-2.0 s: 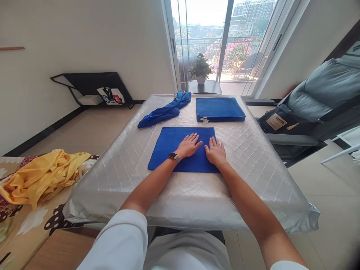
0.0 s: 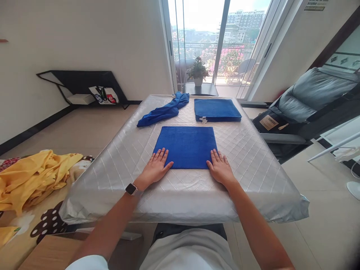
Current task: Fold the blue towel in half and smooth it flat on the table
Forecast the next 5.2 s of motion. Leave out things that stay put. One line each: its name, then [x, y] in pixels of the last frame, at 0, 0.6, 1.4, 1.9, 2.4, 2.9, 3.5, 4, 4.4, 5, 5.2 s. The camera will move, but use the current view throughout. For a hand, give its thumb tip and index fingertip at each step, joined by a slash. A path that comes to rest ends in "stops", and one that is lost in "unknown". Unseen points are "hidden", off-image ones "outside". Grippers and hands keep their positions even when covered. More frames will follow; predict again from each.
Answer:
left hand: [172, 162]/[167, 150] [173, 163]/[166, 151] [171, 166]/[164, 153] [210, 150]/[208, 141] [171, 149]/[164, 141] [170, 150]/[162, 142] [167, 150]/[159, 142] [210, 140]/[206, 133] [180, 135]/[174, 129] [174, 135]/[167, 130] [174, 135]/[167, 130]

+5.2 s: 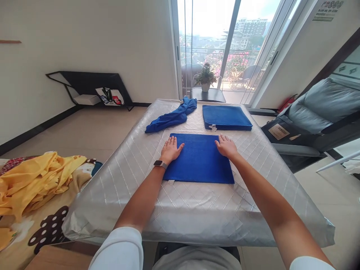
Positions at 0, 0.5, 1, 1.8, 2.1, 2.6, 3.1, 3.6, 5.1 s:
left hand: [183, 144]/[175, 138] [183, 144]/[175, 138] [221, 143]/[216, 138] [182, 137]/[175, 133] [183, 138]/[175, 133] [210, 138]/[203, 133] [191, 139]/[184, 134] [184, 140]/[177, 135] [184, 155]/[176, 147]

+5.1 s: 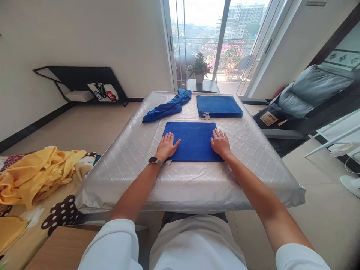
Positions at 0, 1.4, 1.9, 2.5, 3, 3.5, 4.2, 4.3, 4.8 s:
left hand: [180, 140]/[172, 134] [176, 155]/[170, 145] [178, 160]/[171, 147] [178, 160]/[170, 147] [197, 151]/[196, 142] [202, 142]/[198, 134] [176, 140]/[170, 134] [176, 140]/[170, 134] [165, 135]/[158, 132]
right hand: [212, 139]/[214, 131] [210, 152]/[215, 144] [210, 152]/[215, 144] [210, 142]/[213, 136] [210, 143]/[214, 136] [210, 143]/[214, 136] [210, 142]/[214, 136] [209, 138]/[213, 132] [210, 134]/[214, 129]

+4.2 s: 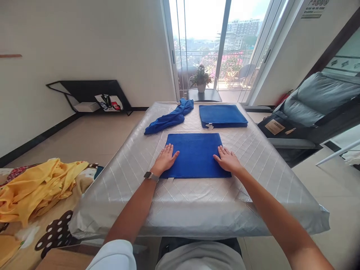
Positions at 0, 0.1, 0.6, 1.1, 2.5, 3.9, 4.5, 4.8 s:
left hand: [178, 153]/[172, 147] [178, 154]/[172, 147] [166, 149]/[159, 144] [212, 151]/[207, 142] [179, 143]/[171, 138] [181, 137]/[175, 134] [181, 138]/[173, 134] [184, 138]/[185, 133]
right hand: [213, 156]/[217, 148] [213, 151]/[216, 145] [213, 147]/[217, 141] [213, 146]/[216, 141] [211, 140]/[214, 135] stops

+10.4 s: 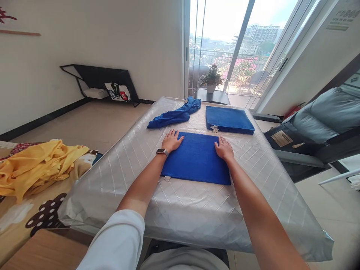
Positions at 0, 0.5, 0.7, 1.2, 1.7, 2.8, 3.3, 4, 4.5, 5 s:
left hand: [183, 136]/[178, 131] [215, 141]/[211, 135] [229, 148]/[228, 141] [179, 137]/[173, 132] [179, 137]/[174, 132] [206, 146]/[204, 139] [195, 148]/[190, 141] [176, 147]/[170, 140] [218, 170]/[218, 157] [184, 167]/[180, 154]

